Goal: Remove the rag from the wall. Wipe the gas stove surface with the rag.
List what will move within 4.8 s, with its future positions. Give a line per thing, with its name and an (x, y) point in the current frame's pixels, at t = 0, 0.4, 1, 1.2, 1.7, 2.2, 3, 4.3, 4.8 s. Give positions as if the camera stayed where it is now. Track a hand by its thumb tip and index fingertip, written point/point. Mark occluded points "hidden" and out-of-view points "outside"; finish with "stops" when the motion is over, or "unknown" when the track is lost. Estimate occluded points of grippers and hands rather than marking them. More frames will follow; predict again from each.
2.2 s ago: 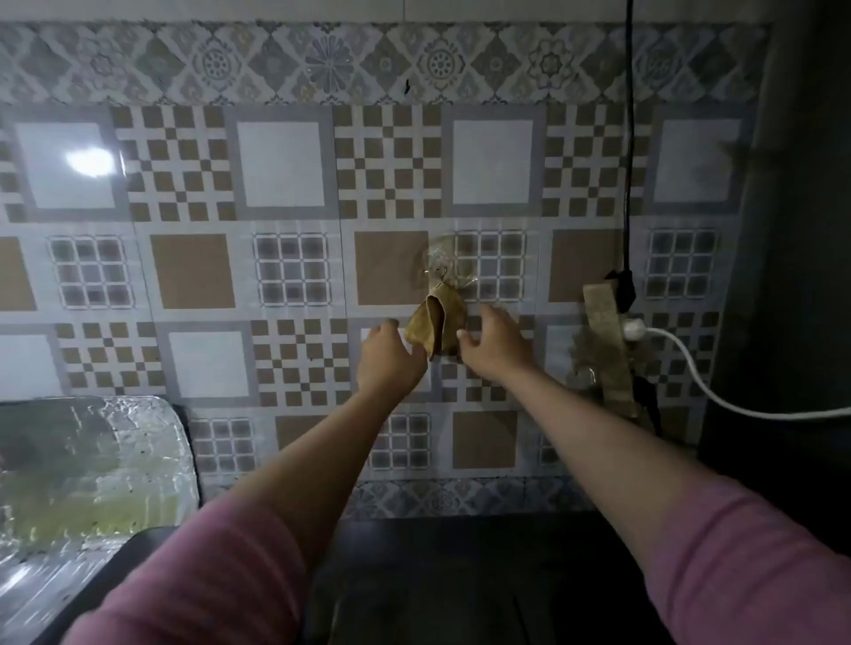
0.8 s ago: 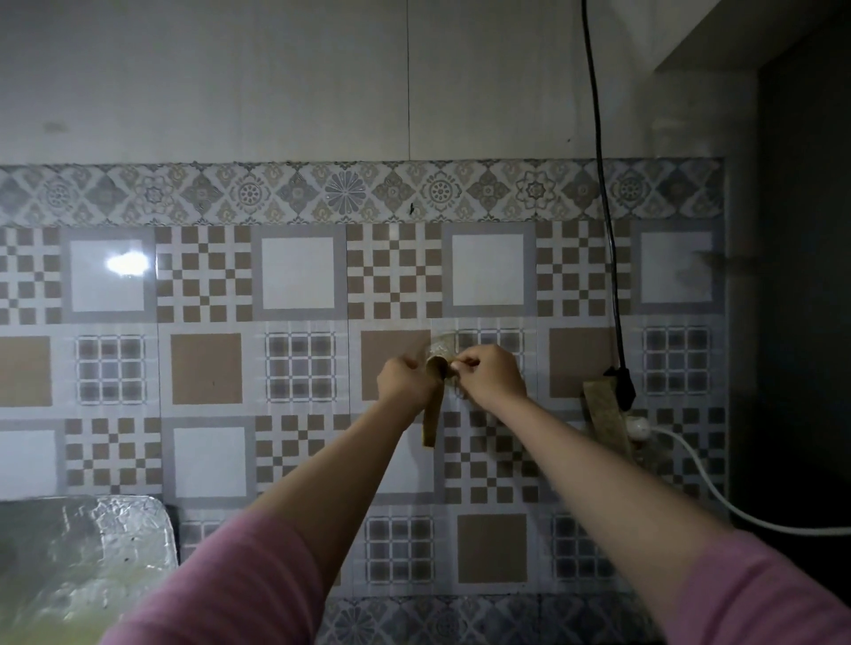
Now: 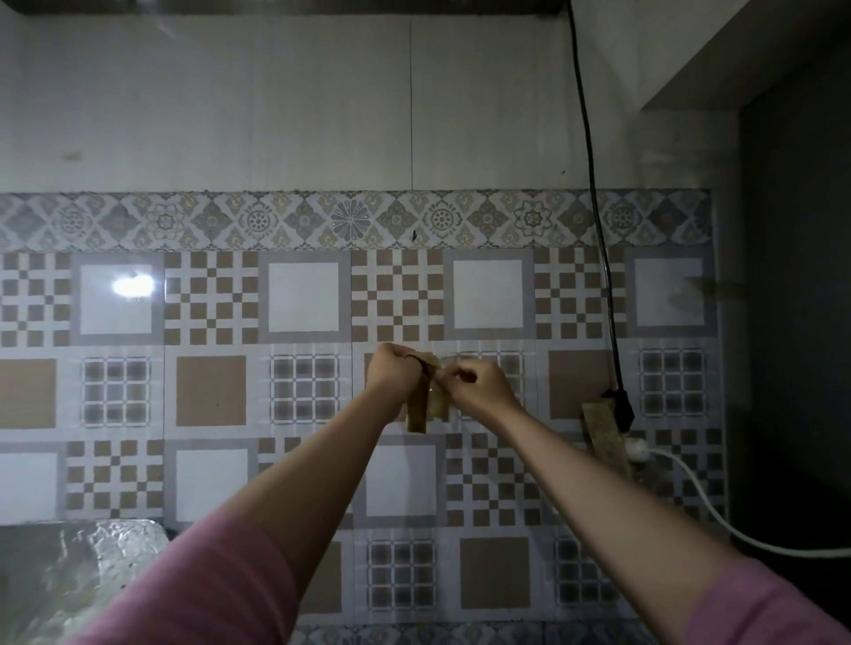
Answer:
yellow rag: (425, 391) (401, 412) (239, 551) (158, 622) outside outside hidden outside outside
left hand: (412, 364)/(411, 355) (383, 376)/(403, 367) (201, 499)/(221, 470) (104, 553)/(145, 540) outside unknown
right hand: (438, 370)/(437, 385) (402, 385)/(405, 391) (222, 521)/(255, 514) (122, 598)/(170, 579) outside outside unknown

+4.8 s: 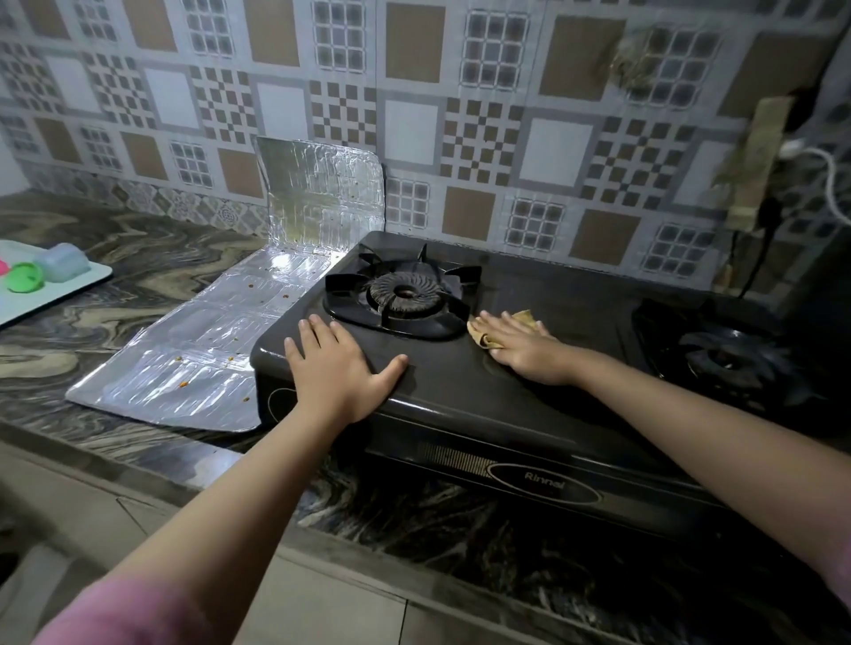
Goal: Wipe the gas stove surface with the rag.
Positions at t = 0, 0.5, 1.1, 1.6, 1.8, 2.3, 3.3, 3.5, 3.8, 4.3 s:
yellow rag: (503, 330) (512, 382) (613, 334) (556, 268) (546, 280) (560, 338) (591, 392) (529, 377) (557, 388) (669, 381)
left hand: (403, 357)/(328, 321) (404, 359)/(328, 321) (469, 362)/(432, 304) (539, 419)/(489, 330) (539, 418)/(490, 330) (540, 418)/(488, 332) (541, 425)/(488, 332) (538, 425)/(489, 332) (538, 426)/(487, 332) (548, 422)/(491, 324)
right hand: (491, 349)/(473, 317) (514, 409)/(479, 372) (613, 309)/(598, 323) (564, 287)/(550, 263) (544, 289)/(539, 273) (551, 355)/(533, 324) (632, 393)/(570, 374) (562, 398)/(505, 361) (604, 416)/(528, 376) (703, 364)/(649, 370)

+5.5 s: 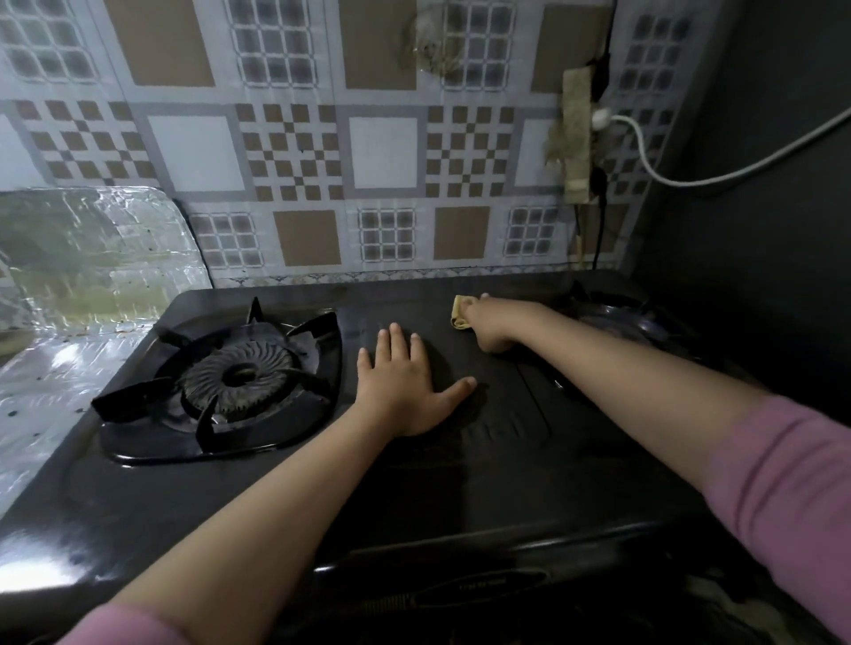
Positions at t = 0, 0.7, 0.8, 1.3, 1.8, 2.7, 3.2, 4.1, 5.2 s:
yellow rag: (464, 313) (527, 414) (543, 433) (779, 373) (743, 393) (710, 433) (671, 439) (632, 460) (529, 354)
right hand: (495, 336)/(470, 302) (579, 453)/(510, 381) (599, 478)/(521, 396) (795, 395)/(731, 335) (743, 409)/(742, 378) (688, 438)/(693, 405) (644, 445)/(646, 405) (601, 470)/(605, 419) (539, 380)/(523, 341)

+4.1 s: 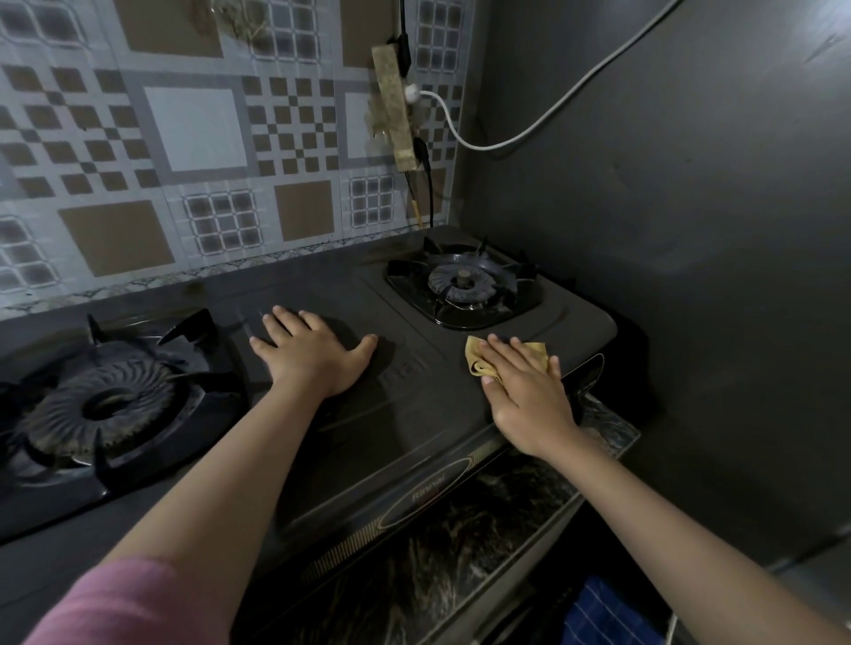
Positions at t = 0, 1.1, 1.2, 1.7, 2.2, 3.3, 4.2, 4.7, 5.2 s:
yellow rag: (503, 356) (413, 301) (406, 333) (424, 353) (465, 371) (564, 322) (482, 392) (547, 336) (585, 317)
right hand: (486, 371)/(478, 335) (426, 319)/(405, 292) (409, 351)/(386, 319) (425, 376)/(405, 335) (471, 386)/(443, 370) (547, 336)/(551, 321) (452, 401)/(451, 358) (567, 324)/(543, 323) (577, 327)/(575, 308)

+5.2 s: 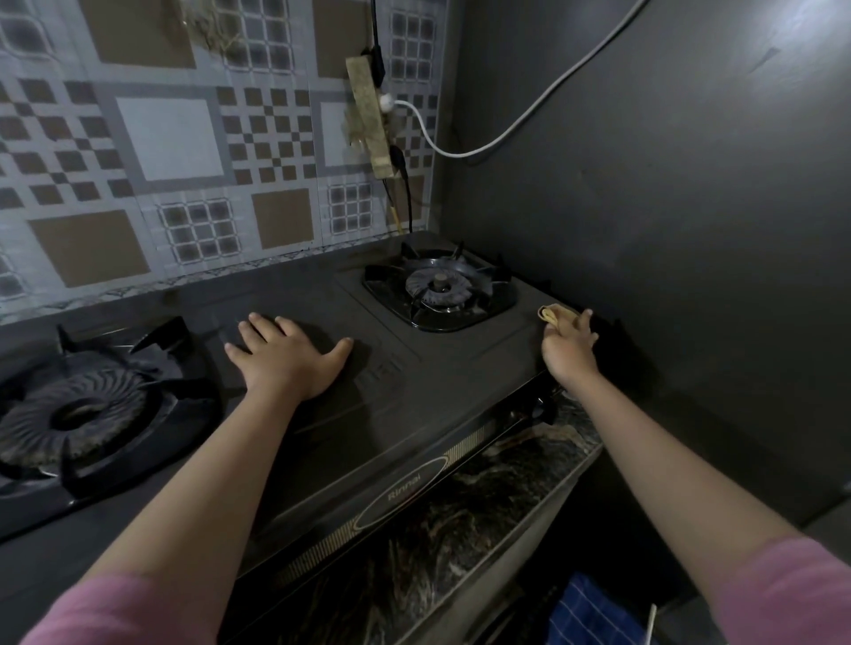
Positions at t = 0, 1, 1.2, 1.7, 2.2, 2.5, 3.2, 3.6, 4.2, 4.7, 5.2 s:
yellow rag: (557, 317) (412, 425) (371, 461) (512, 375) (438, 237) (319, 204) (373, 257) (396, 250) (400, 218) (331, 266) (407, 242)
left hand: (351, 341)/(277, 316) (352, 342)/(277, 316) (350, 342)/(276, 318) (351, 346)/(278, 320) (359, 307)/(295, 299) (361, 293)/(301, 272) (357, 305)/(295, 281) stops
right hand: (549, 327)/(548, 309) (385, 441)/(403, 389) (348, 497)/(351, 428) (531, 347)/(504, 351) (436, 220)/(423, 219) (333, 209)/(308, 198) (400, 252)/(361, 268) (412, 241)/(387, 258) (415, 214)/(417, 221) (367, 255)/(314, 265) (429, 243)/(398, 247)

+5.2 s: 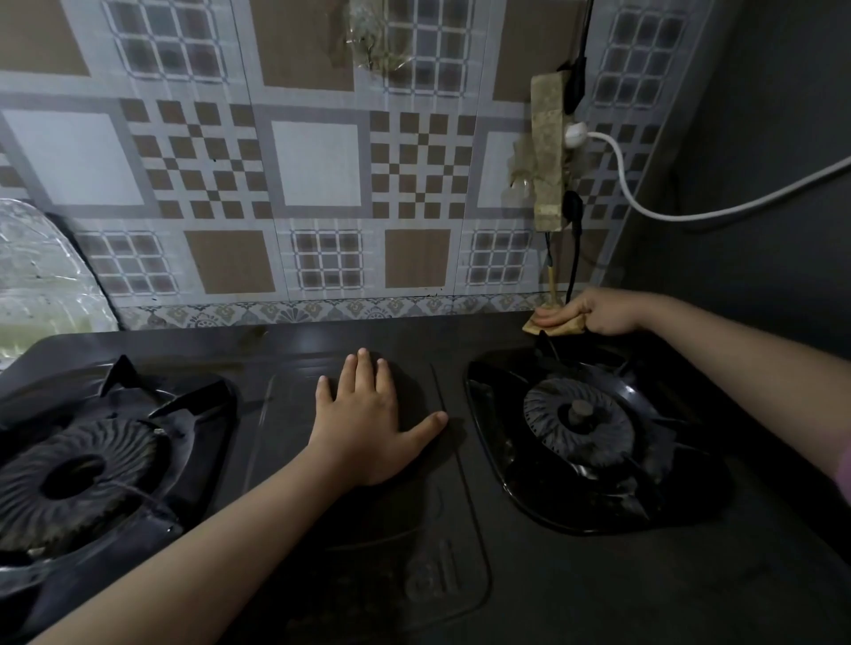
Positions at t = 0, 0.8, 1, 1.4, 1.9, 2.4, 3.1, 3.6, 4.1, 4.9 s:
yellow rag: (553, 322) (629, 347) (642, 350) (652, 356) (665, 382) (705, 419) (734, 500) (684, 568) (616, 425) (469, 346)
right hand: (585, 331)/(537, 325) (668, 363)/(638, 373) (676, 368)/(645, 375) (680, 380)/(661, 382) (707, 408)/(649, 395) (756, 458)/(722, 468) (798, 556)/(741, 523) (708, 637)/(656, 519) (680, 415)/(590, 421) (497, 327)/(466, 351)

